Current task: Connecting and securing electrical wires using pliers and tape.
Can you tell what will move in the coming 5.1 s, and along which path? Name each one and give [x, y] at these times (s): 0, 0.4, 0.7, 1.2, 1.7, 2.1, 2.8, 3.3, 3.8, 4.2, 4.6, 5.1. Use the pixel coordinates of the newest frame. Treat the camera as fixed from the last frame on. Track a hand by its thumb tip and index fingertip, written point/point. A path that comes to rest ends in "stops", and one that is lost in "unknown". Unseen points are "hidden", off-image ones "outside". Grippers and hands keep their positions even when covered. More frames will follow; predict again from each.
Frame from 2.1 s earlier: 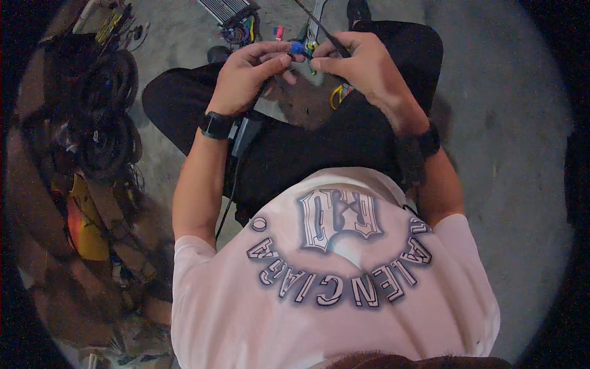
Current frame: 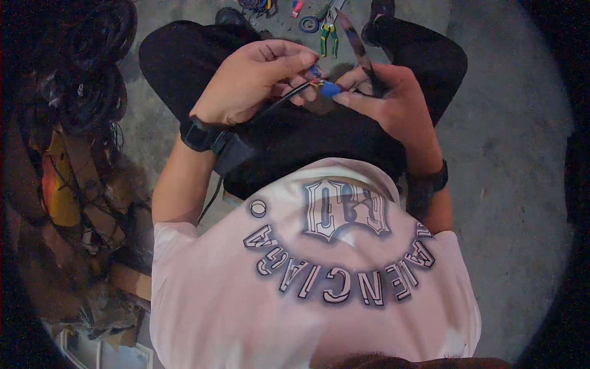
black cable with blue-taped wire joints: [326, 88] [326, 98] [335, 98] [337, 109] [332, 143] [323, 164] [303, 181] [299, 186] [297, 182] [296, 165] [296, 151] [304, 151]
black-handled knife: [361, 55] [359, 63] [369, 64] [376, 71] [375, 104] [357, 131] [334, 150] [323, 158] [336, 163] [333, 131] [334, 118] [357, 108]
left hand: [309, 58]/[317, 62] [311, 95]/[308, 87] [326, 97]/[326, 88] [325, 103]/[333, 83] [320, 141]/[332, 118] [301, 124]/[319, 142] [289, 171]/[296, 170] [286, 182]/[289, 182] [285, 182]/[281, 185] [282, 164]/[278, 167] [279, 151]/[281, 154] [285, 152]/[285, 153]
right hand: [344, 100]/[345, 89] [343, 107]/[345, 98] [352, 108]/[353, 99] [349, 113]/[355, 104] [346, 144]/[350, 134] [337, 166]/[342, 156] [320, 182]/[324, 171] [318, 184]/[322, 176] [316, 181]/[318, 171] [310, 167]/[308, 157] [312, 153]/[312, 142] [326, 145]/[327, 138]

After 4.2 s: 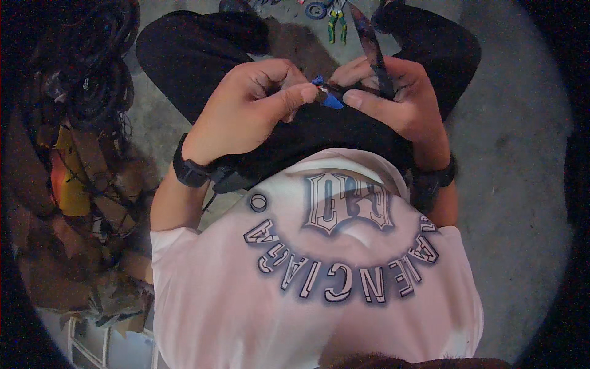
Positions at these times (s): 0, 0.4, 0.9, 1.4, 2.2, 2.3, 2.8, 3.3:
black cable with blue-taped wire joints: [328, 96] [329, 77] [339, 77] [344, 59] [349, 17] [349, 17] [351, 10] [343, 7]
black-handled knife: [375, 54] [375, 41] [401, 31] [399, 28] [377, 14] [375, 11] outside [375, 39]
left hand: [310, 91]/[304, 100] [309, 71]/[308, 82] [317, 70]/[314, 79] [322, 51]/[320, 63] [327, 8]/[334, 20] [328, 10]/[333, 23] [328, 7]/[336, 21] [315, 3]/[325, 14]
right hand: [346, 98]/[344, 86] [349, 82]/[348, 70] [366, 72]/[366, 66] [368, 70]/[369, 55] [356, 34]/[366, 6] [355, 35]/[365, 7] [367, 24]/[372, 8] [353, 35]/[360, 16]

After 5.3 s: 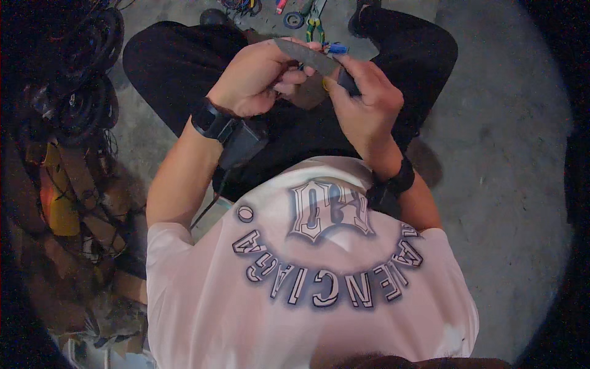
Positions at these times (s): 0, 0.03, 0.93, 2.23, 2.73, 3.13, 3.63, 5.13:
black cable with blue-taped wire joints: [335, 49] [335, 49] [331, 51] [301, 64] [329, 55] [331, 59] [305, 69] [320, 20]
black-handled knife: [323, 64] [321, 63] [308, 59] [306, 54] [338, 52] [347, 51] [311, 63] [335, 7]
left hand: [304, 42]/[320, 49] [304, 42]/[321, 49] [298, 52]/[314, 54] [280, 60]/[284, 70] [308, 44]/[315, 59] [305, 50]/[312, 68] [286, 59]/[296, 79] [307, 6]/[310, 29]
right hand: [336, 78]/[339, 56] [334, 79]/[339, 56] [319, 82]/[331, 60] [296, 78]/[305, 77] [324, 73]/[331, 69] [327, 79]/[338, 72] [306, 93]/[318, 81] [319, 32]/[341, 23]

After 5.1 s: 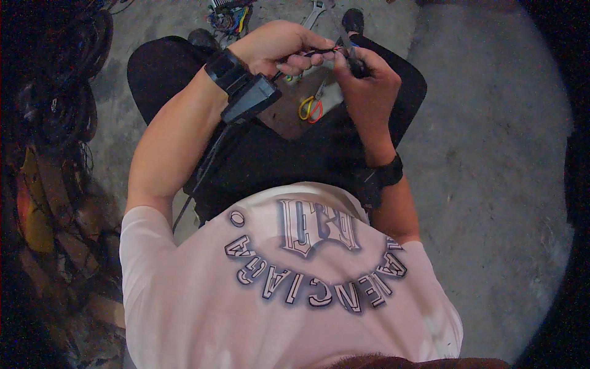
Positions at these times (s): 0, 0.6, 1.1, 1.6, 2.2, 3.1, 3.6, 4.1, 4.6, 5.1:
black cable with blue-taped wire joints: [337, 50] [340, 52] [322, 62] [324, 42] [322, 45] [316, 45] [342, 49] [344, 51] [349, 55] [349, 57]
black-handled knife: [346, 42] [354, 44] [329, 48] [340, 57] [328, 42] [337, 54] [360, 44] [371, 56] [387, 66] [379, 54]
left hand: [331, 40]/[331, 55] [335, 46]/[332, 60] [321, 59]/[320, 69] [306, 38]/[308, 49] [309, 40]/[310, 56] [307, 41]/[310, 54] [323, 43]/[325, 56] [327, 42]/[327, 58] [328, 49]/[333, 62] [335, 52]/[333, 66]
right hand: [337, 58]/[348, 52] [339, 62]/[344, 57] [330, 68]/[338, 59] [317, 60]/[331, 51] [319, 62]/[328, 50] [314, 54]/[328, 44] [340, 69]/[350, 61] [339, 84]/[338, 69] [365, 75]/[371, 65] [351, 77]/[352, 75]

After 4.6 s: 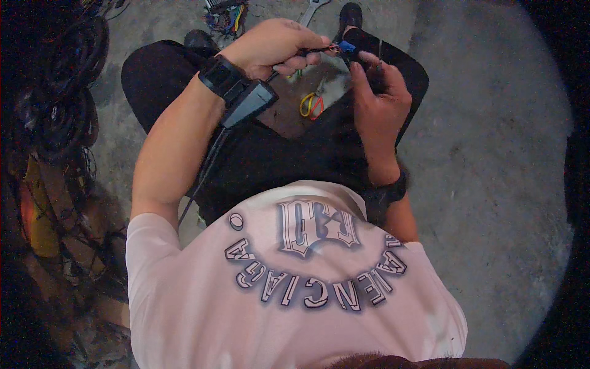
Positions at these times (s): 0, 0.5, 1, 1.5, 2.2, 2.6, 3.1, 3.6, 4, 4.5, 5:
black cable with blue-taped wire joints: [344, 47] [344, 49] [340, 47] [333, 49] [334, 51] [333, 50] [336, 51] [337, 57] [330, 58] [333, 70] [329, 97]
black-handled knife: [379, 57] [375, 50] [367, 45] [356, 49] [363, 55] [362, 52] [371, 57] [378, 72] [366, 68] [387, 82] [329, 30]
left hand: [325, 41]/[329, 53] [332, 44]/[329, 57] [329, 45]/[323, 56] [323, 44]/[317, 56] [324, 45]/[319, 56] [323, 44]/[318, 55] [325, 48]/[320, 57] [323, 51]/[319, 65] [314, 57]/[310, 72] [318, 70]/[319, 74] [311, 97]/[312, 107]
right hand: [359, 65]/[364, 56] [346, 67]/[347, 65] [342, 65]/[341, 65] [331, 67]/[331, 66] [332, 68]/[331, 67] [332, 68]/[331, 67] [335, 69]/[333, 68] [338, 74]/[335, 72] [332, 75]/[329, 75] [354, 74]/[352, 75] [330, 37]/[337, 38]

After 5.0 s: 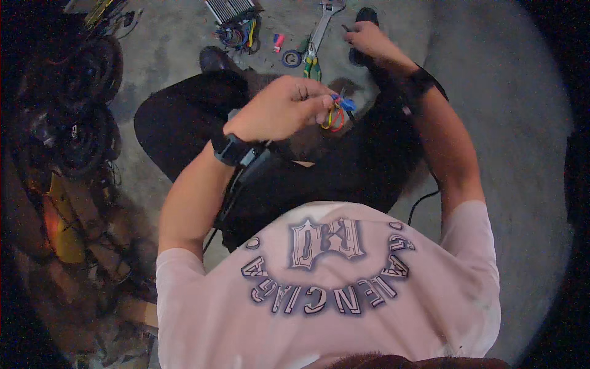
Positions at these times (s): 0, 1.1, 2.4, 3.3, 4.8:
black cable with blue-taped wire joints: [345, 103] [359, 195] [326, 67] [304, 43] [312, 55]
black-handled knife: [348, 30] [280, 16] stops
green and yellow pliers: [312, 63] [324, 73] outside [320, 85] [321, 93]
left hand: [326, 102]/[326, 113] [346, 193]/[354, 185] [311, 64]/[314, 72] [291, 42]/[294, 50] [298, 54]/[298, 64]
right hand: [345, 36]/[351, 38] [328, 76]/[340, 75] outside [337, 119]/[320, 107] [329, 119]/[325, 109]

